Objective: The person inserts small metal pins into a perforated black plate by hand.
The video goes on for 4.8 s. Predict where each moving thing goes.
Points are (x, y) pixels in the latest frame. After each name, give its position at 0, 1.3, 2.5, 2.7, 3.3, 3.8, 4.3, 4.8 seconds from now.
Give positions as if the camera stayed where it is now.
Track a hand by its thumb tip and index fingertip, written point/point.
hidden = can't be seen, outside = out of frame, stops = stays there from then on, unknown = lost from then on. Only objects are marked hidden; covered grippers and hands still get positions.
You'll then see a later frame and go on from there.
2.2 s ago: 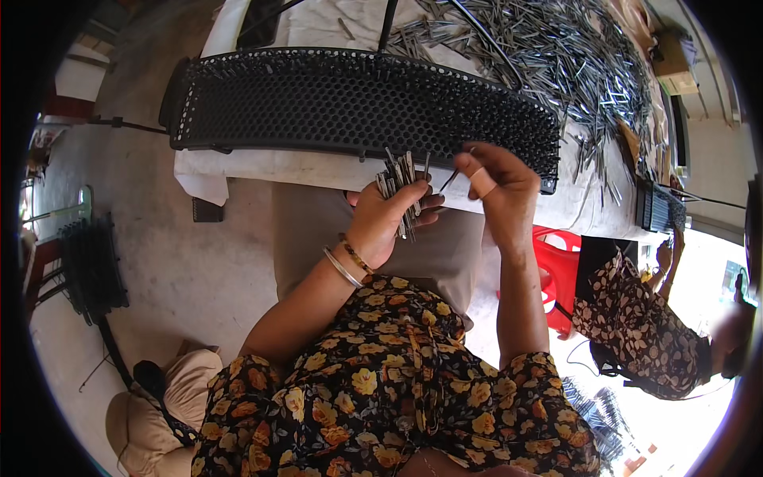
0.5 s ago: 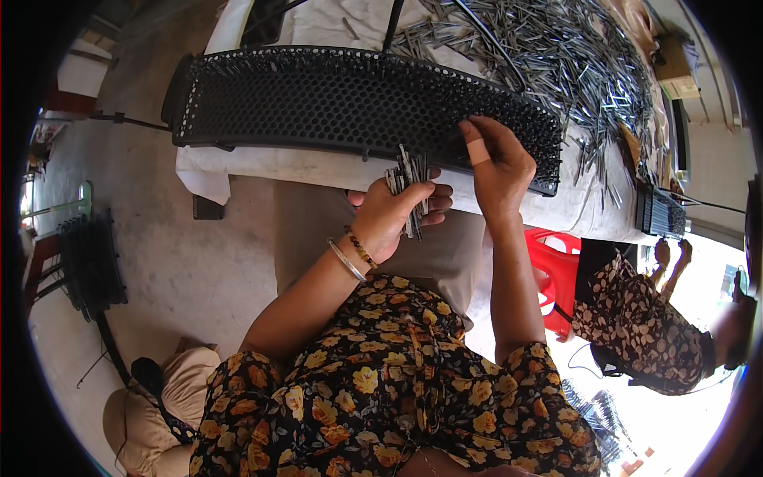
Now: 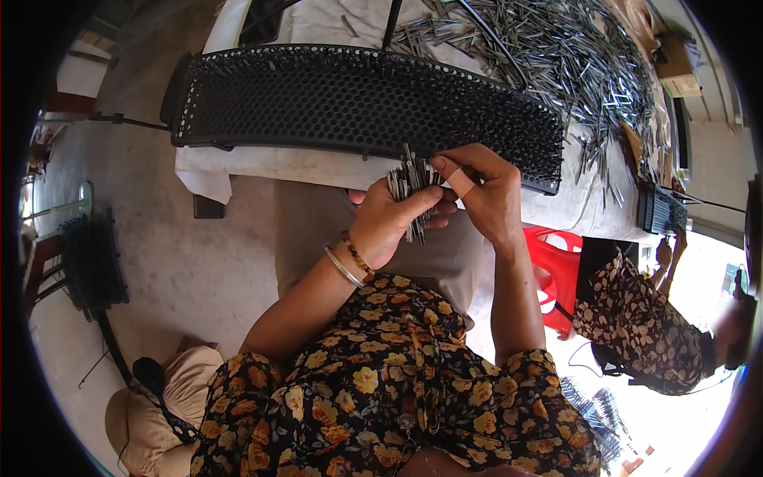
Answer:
black perforated plate with rod frame: (366, 101) (366, 101) (366, 101) (366, 101) (385, 106) (397, 108) stops
bundle of metal pins: (412, 188) (413, 193) (381, 184) (332, 179) (238, 178) (232, 170) (231, 180) (228, 185)
scattered loose metal pins: (602, 165) (602, 165) (602, 165) (602, 165) (602, 165) (602, 165) (589, 102) (592, 55)
left hand: (435, 187)/(444, 181) (433, 192)/(440, 186) (404, 182)/(409, 177) (349, 175)/(356, 168) (242, 156)/(243, 149) (235, 150)/(238, 145) (234, 161)/(236, 157) (224, 165)/(227, 160)
right hand: (443, 164)/(446, 154) (481, 142)/(486, 134) (465, 140)/(474, 132) (459, 149)/(466, 137) (571, 161)/(554, 161) (605, 177)/(617, 192) (552, 100)/(589, 109) (575, 55)/(579, 63)

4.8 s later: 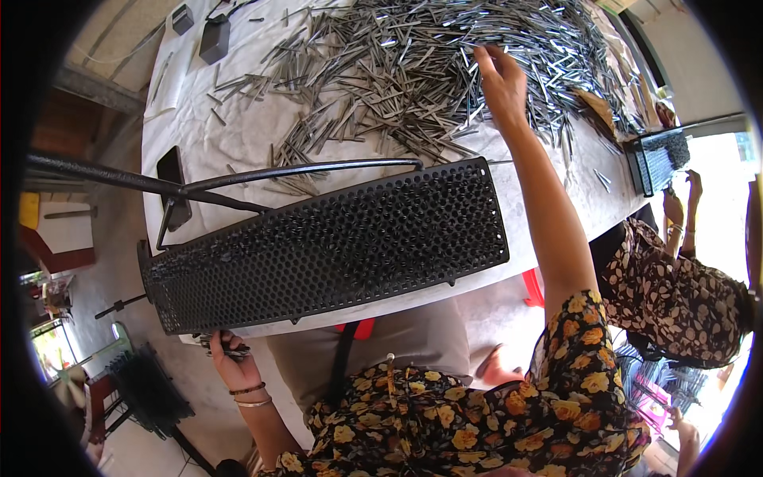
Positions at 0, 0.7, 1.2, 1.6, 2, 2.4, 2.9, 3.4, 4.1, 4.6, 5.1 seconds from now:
black perforated plate with rod frame: (304, 258) (319, 251) (401, 217) (400, 207) (346, 249) stops
bundle of metal pins: (223, 346) (223, 337) (301, 335) (314, 340) (293, 336) (283, 339) (274, 336) (266, 339) stops
left hand: (212, 332)/(212, 326) (207, 318)/(210, 316) (301, 322)/(298, 313) (325, 333)/(334, 325) (304, 333)/(314, 325) (300, 341)/(305, 336) (280, 335)/(294, 326) (268, 336)/(282, 322) (270, 332)/(281, 325) (273, 333)/(283, 328) (266, 328)/(277, 320)
right hand: (478, 53)/(490, 55) (493, 193)/(482, 206) (584, 184)/(569, 185) (620, 184)/(618, 178) (311, 303)/(313, 290) (275, 316)/(279, 310) (272, 304)/(275, 297) (244, 278)/(243, 262) (208, 265)/(205, 255) (220, 283)/(226, 275) (214, 249)/(215, 240)

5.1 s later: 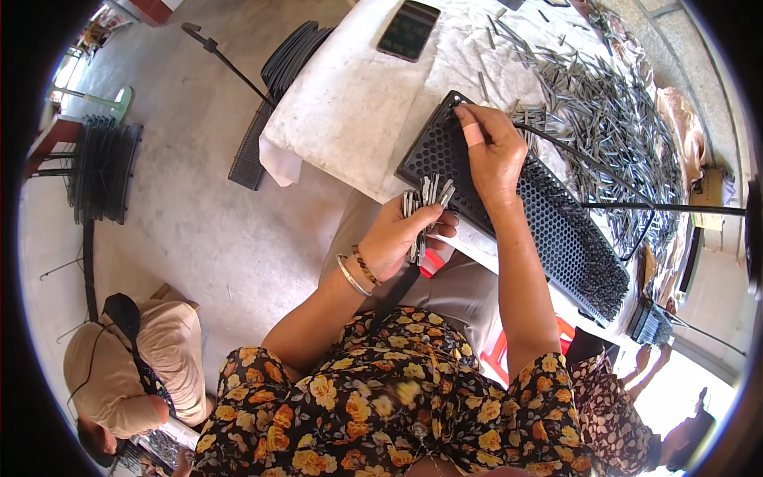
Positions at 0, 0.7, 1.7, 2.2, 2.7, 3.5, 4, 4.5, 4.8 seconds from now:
left hand: (440, 205)/(447, 207) (430, 194)/(440, 190) (440, 199)/(448, 196) (438, 205)/(444, 204) (444, 209)/(446, 210) (445, 207)/(449, 210) (443, 200)/(452, 198) (447, 210)/(452, 217) (451, 211)/(451, 219)
right hand: (467, 112)/(470, 108) (470, 155)/(469, 149) (450, 184)/(450, 184) (485, 125)/(493, 116) (476, 135)/(482, 128) (487, 135)/(491, 128) (463, 183)/(460, 181) (497, 134)/(502, 128) (489, 139)/(494, 133)

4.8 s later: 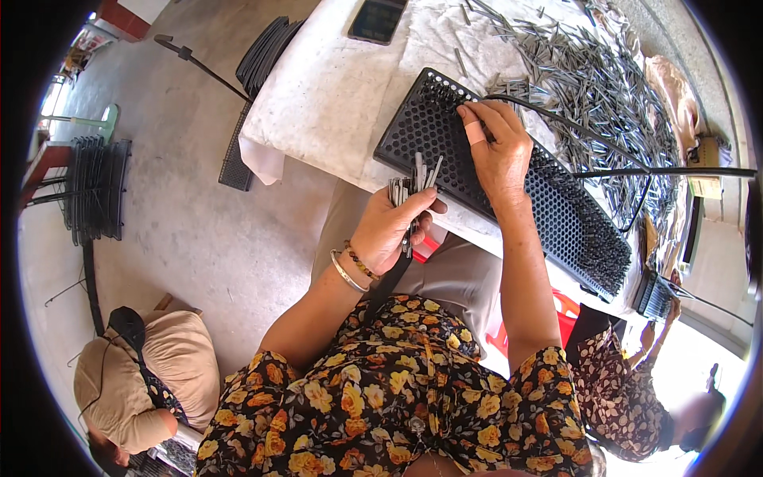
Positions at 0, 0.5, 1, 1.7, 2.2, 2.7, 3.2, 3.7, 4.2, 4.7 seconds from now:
bundle of metal pins: (412, 194) (416, 190) (422, 201) (441, 209) (445, 210) (444, 216) (450, 217) (447, 213) (445, 214) (459, 219)
left hand: (432, 190)/(434, 198) (436, 187)/(441, 192) (441, 197)/(444, 203) (460, 214)/(459, 217) (461, 209)/(467, 215) (464, 213)/(471, 217) (468, 215)/(476, 216) (469, 210)/(477, 208) (465, 208)/(473, 207) (477, 217)/(484, 219)
right hand: (467, 112)/(472, 105) (456, 149)/(451, 145) (487, 115)/(494, 108) (459, 173)/(457, 171) (491, 120)/(494, 112) (486, 122)/(484, 111) (483, 129)/(480, 116) (474, 182)/(474, 177) (476, 192)/(477, 189) (520, 123)/(521, 118)

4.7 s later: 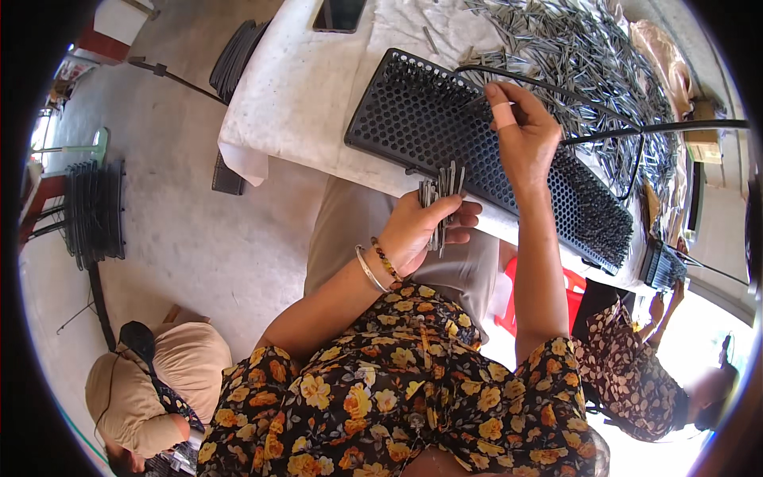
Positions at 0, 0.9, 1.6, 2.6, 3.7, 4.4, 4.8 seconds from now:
right hand: (492, 92)/(494, 87) (456, 158)/(456, 155) (491, 95)/(496, 90) (479, 151)/(475, 147) (493, 111)/(497, 102) (486, 116)/(490, 103) (488, 120)/(491, 113)

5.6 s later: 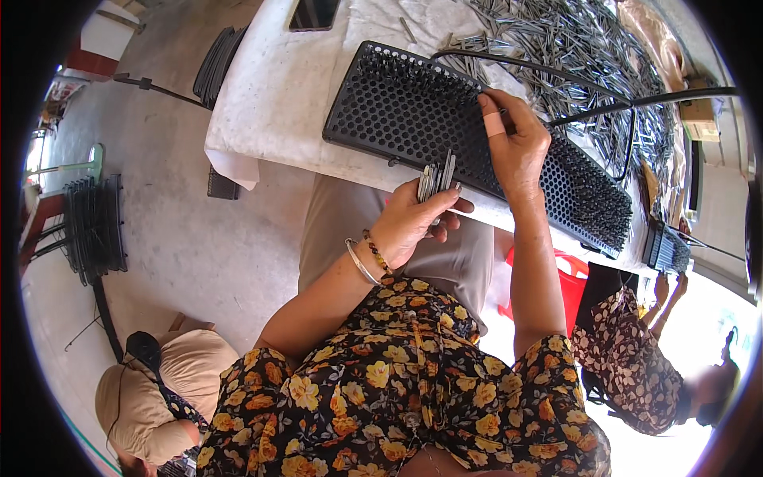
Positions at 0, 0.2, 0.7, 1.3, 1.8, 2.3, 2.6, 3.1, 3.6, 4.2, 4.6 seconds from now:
thin metal pin: hidden hidden hidden hidden hidden hidden hidden hidden hidden (466, 197) (487, 157)
right hand: (486, 101)/(491, 91) (476, 105)/(482, 94) (509, 114)/(504, 112) (483, 101)/(487, 93) (477, 107)/(486, 98) (519, 105)/(521, 100) (507, 108)/(510, 104) (490, 115)/(500, 107) (521, 122)/(518, 118) (499, 123)/(508, 117) (510, 141)/(506, 137)

